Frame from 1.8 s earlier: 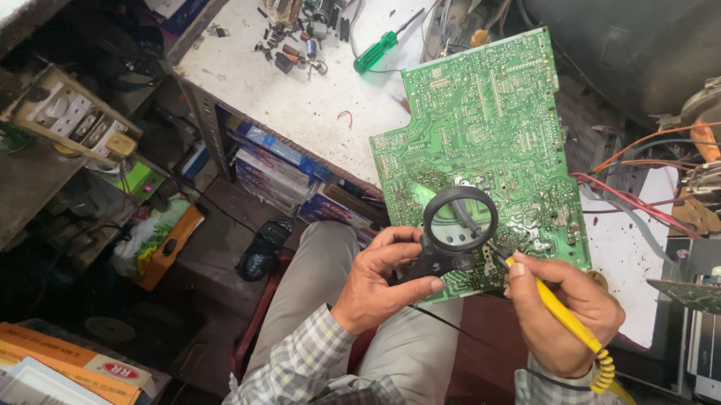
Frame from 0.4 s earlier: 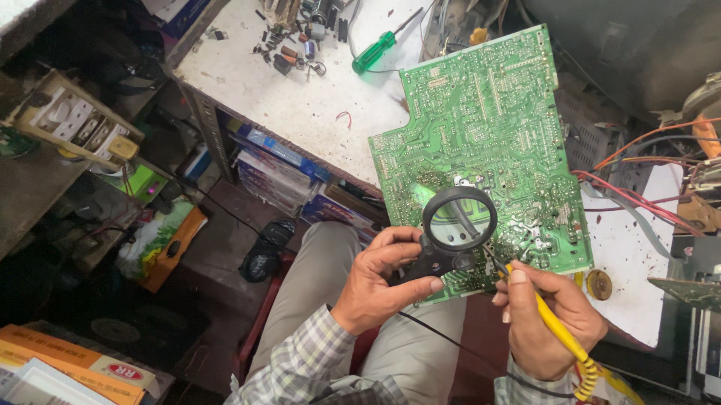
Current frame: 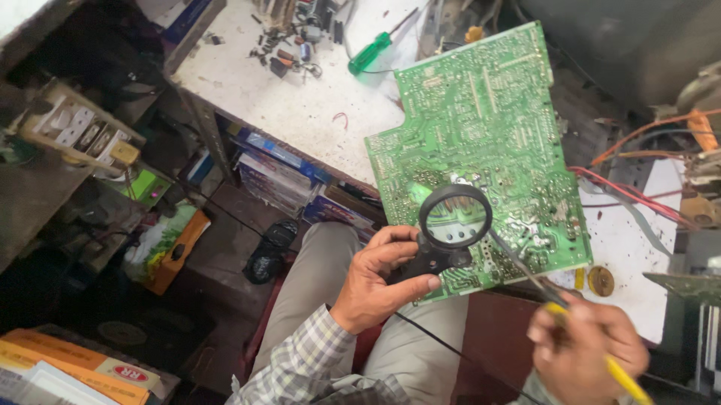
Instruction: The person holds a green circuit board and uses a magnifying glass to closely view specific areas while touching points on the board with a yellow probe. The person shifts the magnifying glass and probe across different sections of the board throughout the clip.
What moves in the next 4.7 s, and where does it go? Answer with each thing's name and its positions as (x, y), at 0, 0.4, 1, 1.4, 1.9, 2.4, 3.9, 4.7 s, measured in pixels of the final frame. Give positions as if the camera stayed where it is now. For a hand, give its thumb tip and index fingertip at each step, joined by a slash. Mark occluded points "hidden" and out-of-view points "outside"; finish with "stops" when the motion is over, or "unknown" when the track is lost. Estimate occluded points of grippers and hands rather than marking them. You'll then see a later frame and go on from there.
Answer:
yellow-handled soldering iron (probe): (563, 315) (654, 378) (655, 371) (549, 325) (523, 299) (520, 299) (522, 298) (523, 287)
right hand: (581, 309)/(574, 310) (667, 375)/(649, 378) (664, 371)/(662, 372) (560, 315)/(549, 315) (518, 271)/(513, 274) (515, 272)/(510, 275) (515, 270)/(510, 274) (516, 258)/(509, 263)

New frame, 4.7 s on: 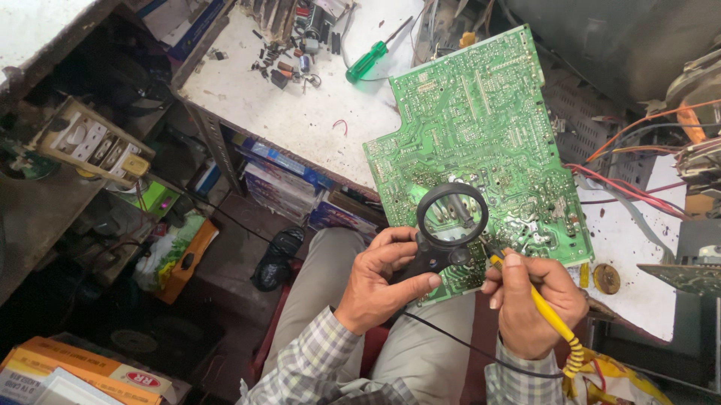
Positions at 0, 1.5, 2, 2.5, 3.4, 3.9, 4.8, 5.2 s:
yellow-handled soldering iron (probe): (523, 287) (522, 270) (529, 262) (529, 262) (520, 269) stops
right hand: (514, 258)/(509, 263) (505, 254)/(507, 240) (510, 242)/(511, 230) (509, 241)/(511, 231) (503, 244)/(503, 240) stops

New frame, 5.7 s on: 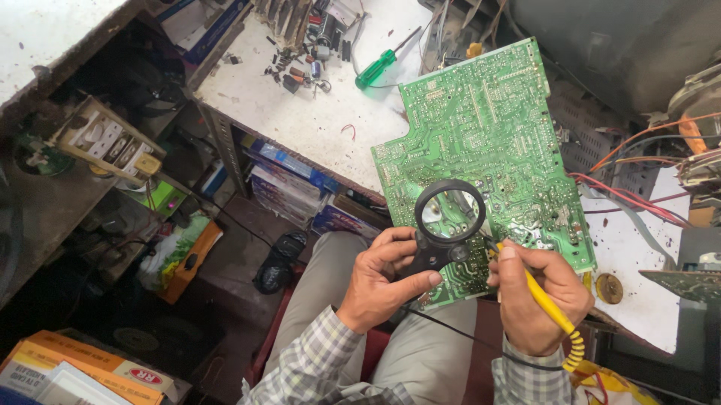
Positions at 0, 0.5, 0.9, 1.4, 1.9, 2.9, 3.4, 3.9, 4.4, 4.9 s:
black magnifying glass: (439, 240) (437, 242) (426, 249) (435, 247) (440, 244) stops
yellow-handled soldering iron (probe): (524, 273) (660, 387) outside (662, 391) (526, 279) (519, 271) stops
left hand: (433, 279)/(432, 247) (434, 287)/(433, 256) (427, 289)/(429, 263) (429, 288)/(427, 258) (433, 283)/(432, 252) stops
right hand: (510, 250)/(508, 248) (692, 395)/(661, 395) (672, 392)/(659, 397) (686, 403)/(660, 404) (529, 258)/(521, 259) (518, 247)/(510, 253) (518, 247)/(510, 253) (511, 248)/(505, 253) (518, 249)/(511, 254) (518, 246)/(511, 251)

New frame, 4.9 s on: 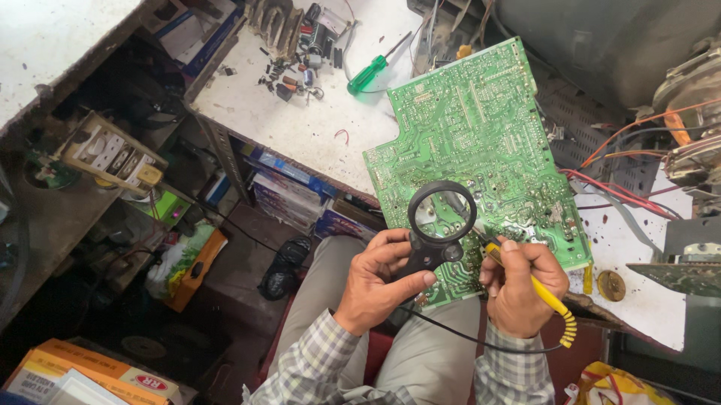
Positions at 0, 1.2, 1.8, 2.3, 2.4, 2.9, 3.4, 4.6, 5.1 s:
yellow-handled soldering iron (probe): (514, 268) (504, 271) (496, 265) (495, 265) (495, 265) (497, 265) (501, 270) (507, 265) (513, 272)
right hand: (510, 242)/(503, 248) (487, 260)/(494, 241) (478, 251)/(482, 235) (477, 252)/(480, 234) (477, 250)/(481, 233) (482, 252)/(484, 234) (487, 254)/(493, 241) (490, 246)/(491, 236) (498, 254)/(500, 243)

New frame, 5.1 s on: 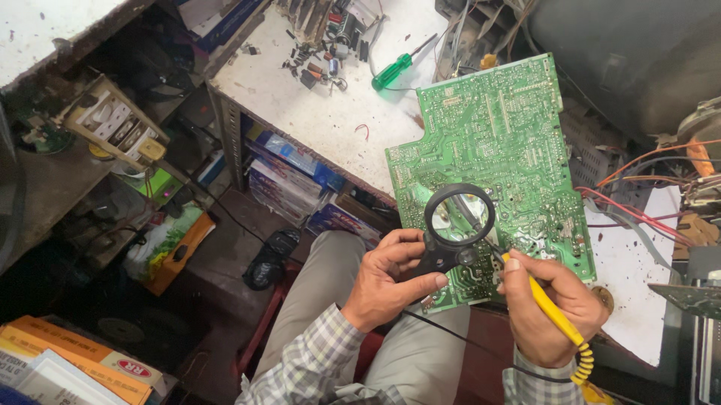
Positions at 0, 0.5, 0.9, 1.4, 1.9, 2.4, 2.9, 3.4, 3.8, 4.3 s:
yellow-handled soldering iron (probe): (531, 283) (527, 279) (513, 275) (512, 274) (511, 274) (518, 275) (516, 269) (528, 276) (536, 284) (522, 276)
right hand: (516, 264)/(519, 254) (513, 264)/(519, 250) (496, 262)/(506, 244) (494, 259)/(504, 243) (494, 259)/(504, 243) (503, 259)/(511, 243) (502, 253)/(508, 239) (517, 259)/(521, 247) (525, 263)/(527, 255) (510, 263)/(514, 250)

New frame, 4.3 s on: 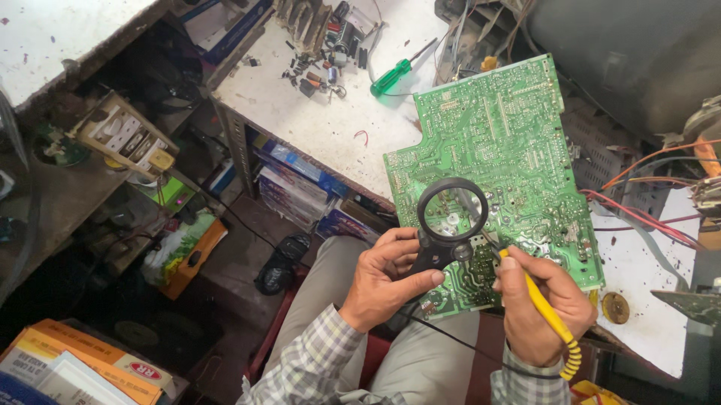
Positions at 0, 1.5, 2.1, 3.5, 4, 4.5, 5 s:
black magnifying glass: (439, 239) (441, 239) (407, 245) (431, 284) (333, 267) (291, 226) (183, 207)
yellow-handled soldering iron (probe): (524, 278) (539, 287) (515, 271) (569, 374) (471, 315) (362, 240) (332, 170)
left hand: (437, 279)/(436, 245) (438, 279)/(437, 245) (400, 287)/(398, 257) (429, 323)/(428, 291) (339, 285)/(346, 271) (292, 220)/(302, 219) (202, 214)/(202, 209)
right hand: (511, 264)/(516, 251) (530, 268)/(531, 259) (538, 254)/(526, 247) (588, 386)/(578, 374) (450, 330)/(461, 316) (336, 262)/(341, 246) (301, 175)/(317, 137)

